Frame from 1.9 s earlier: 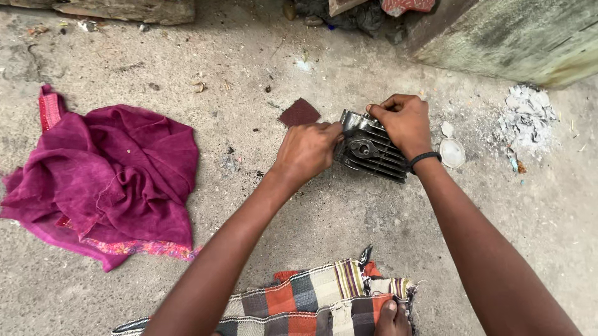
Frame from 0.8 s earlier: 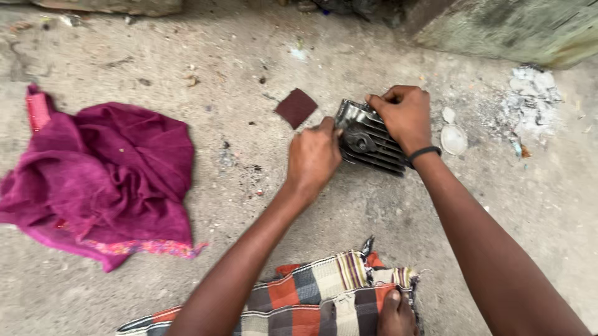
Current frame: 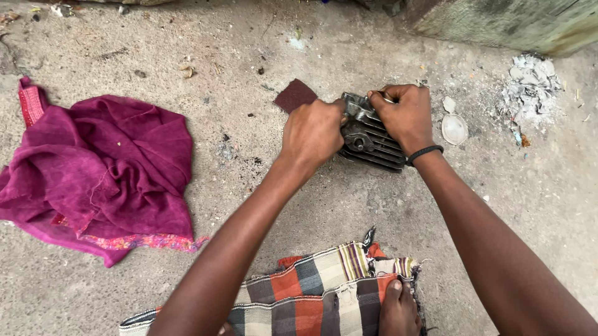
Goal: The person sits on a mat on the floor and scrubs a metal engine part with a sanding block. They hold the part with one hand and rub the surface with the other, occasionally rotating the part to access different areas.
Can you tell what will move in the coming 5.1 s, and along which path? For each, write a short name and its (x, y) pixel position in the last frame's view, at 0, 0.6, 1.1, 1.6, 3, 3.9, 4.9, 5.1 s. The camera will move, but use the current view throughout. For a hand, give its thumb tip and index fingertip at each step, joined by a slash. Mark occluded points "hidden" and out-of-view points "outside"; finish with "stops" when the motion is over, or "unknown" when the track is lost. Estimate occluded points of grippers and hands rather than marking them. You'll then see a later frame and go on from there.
flat metal scraper blade: (338, 118) (337, 110) (336, 104) (335, 103) (331, 98) (322, 67) (323, 103) (343, 112)
left hand: (314, 125)/(331, 117) (336, 102)/(328, 114) (321, 113)/(334, 111) (319, 104)/(325, 101) (320, 101)/(325, 74) (323, 69)/(316, 58) (330, 106)/(320, 101) (353, 114)/(357, 114)

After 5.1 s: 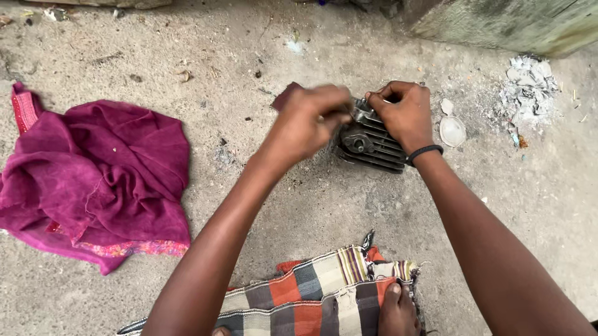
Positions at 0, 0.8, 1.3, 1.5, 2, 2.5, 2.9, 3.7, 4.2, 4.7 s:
finned metal engine cylinder head: (370, 137) (361, 146) (362, 134) (363, 133) (362, 134) (359, 134) (357, 132) (366, 134) stops
flat metal scraper blade: (338, 113) (342, 120) (304, 125) (325, 124) (325, 113) (325, 103) (310, 104) (330, 113) (324, 99) (308, 119)
left hand: (348, 115)/(353, 115) (335, 126)/(337, 128) (307, 124)/(306, 124) (327, 129)/(328, 124) (327, 122)/(345, 123) (332, 104)/(323, 103) (312, 105)/(304, 110) (326, 110)/(328, 118) (330, 100)/(322, 100) (307, 117)/(308, 113)
right hand: (369, 95)/(375, 101) (366, 109)/(373, 115) (367, 97)/(371, 104) (364, 92)/(369, 99) (363, 93)/(368, 101) (364, 97)/(369, 102) (363, 96)/(367, 101) (364, 91)/(372, 101) stops

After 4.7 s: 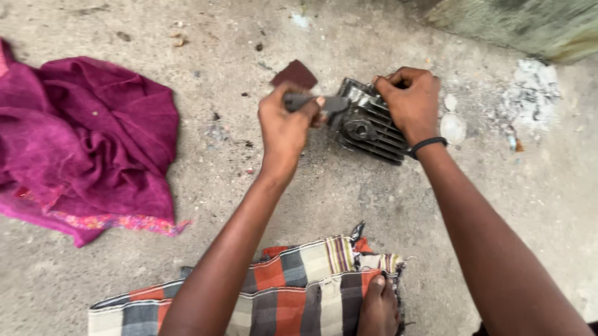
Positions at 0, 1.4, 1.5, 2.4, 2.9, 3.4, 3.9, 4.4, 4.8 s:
flat metal scraper blade: (316, 104) (323, 107) (307, 113) (333, 98) (336, 106) (340, 115) (343, 118) (340, 114) (335, 105)
left hand: (315, 101)/(316, 97) (316, 114)/(320, 107) (306, 119)/(305, 121) (329, 104)/(321, 108) (336, 109)/(331, 114) (331, 116)/(321, 123) (324, 116)/(325, 119) (337, 124)/(336, 126) (327, 110)/(325, 114)
right hand: (378, 79)/(382, 88) (375, 80)/(382, 95) (376, 82)/(383, 97) (376, 79)/(376, 73) (377, 82)/(375, 75) (368, 88)/(369, 78) (367, 87)/(367, 78) (367, 82)/(367, 75) (368, 80)/(368, 75)

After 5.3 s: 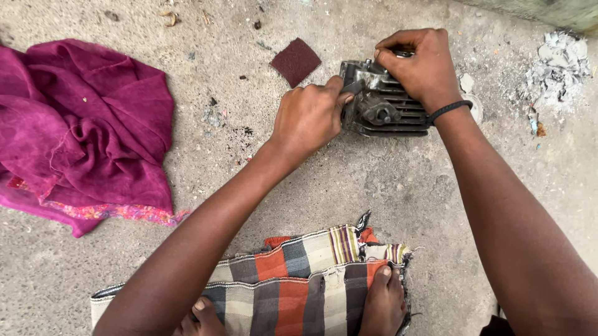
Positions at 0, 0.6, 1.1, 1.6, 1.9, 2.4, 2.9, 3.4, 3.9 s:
flat metal scraper blade: (349, 91) (336, 87) (351, 86) (355, 87) (357, 88) (356, 89) (355, 95) (346, 86) (352, 95)
left hand: (329, 94)/(335, 89) (334, 94)/(333, 97) (338, 85)/(341, 90) (332, 94)/(335, 94) (332, 86)/(345, 90) (328, 88)/(337, 95) (349, 105)/(353, 100) (338, 91)/(337, 88) (347, 102)/(347, 99)

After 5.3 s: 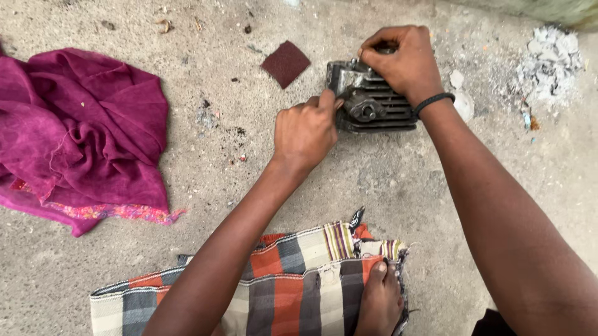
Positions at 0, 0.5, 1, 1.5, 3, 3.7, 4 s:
left hand: (318, 106)/(322, 107) (330, 111)/(328, 109) (318, 118)/(327, 107) (330, 114)/(331, 107) (313, 104)/(318, 111) (353, 84)/(340, 93) (317, 105)/(318, 107)

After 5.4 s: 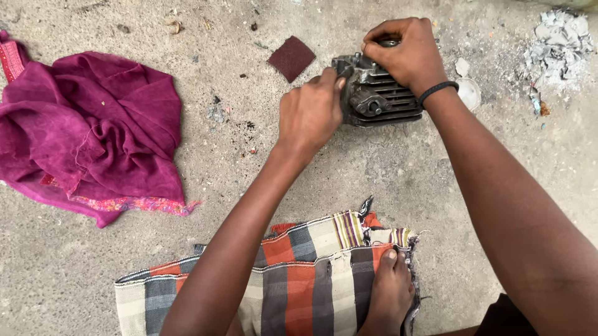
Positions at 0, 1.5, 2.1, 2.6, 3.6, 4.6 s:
flat metal scraper blade: (344, 76) hidden hidden hidden (340, 91) (343, 87)
left hand: (331, 84)/(328, 83) (341, 105)/(334, 106) (325, 96)/(329, 101) (344, 67)/(332, 67) (328, 98)/(332, 91) (312, 102)/(325, 99)
right hand: (367, 47)/(367, 40) (364, 44)/(366, 40) (366, 50)/(367, 46) (367, 50)/(369, 45) (367, 53)/(379, 59) (362, 47)/(370, 51)

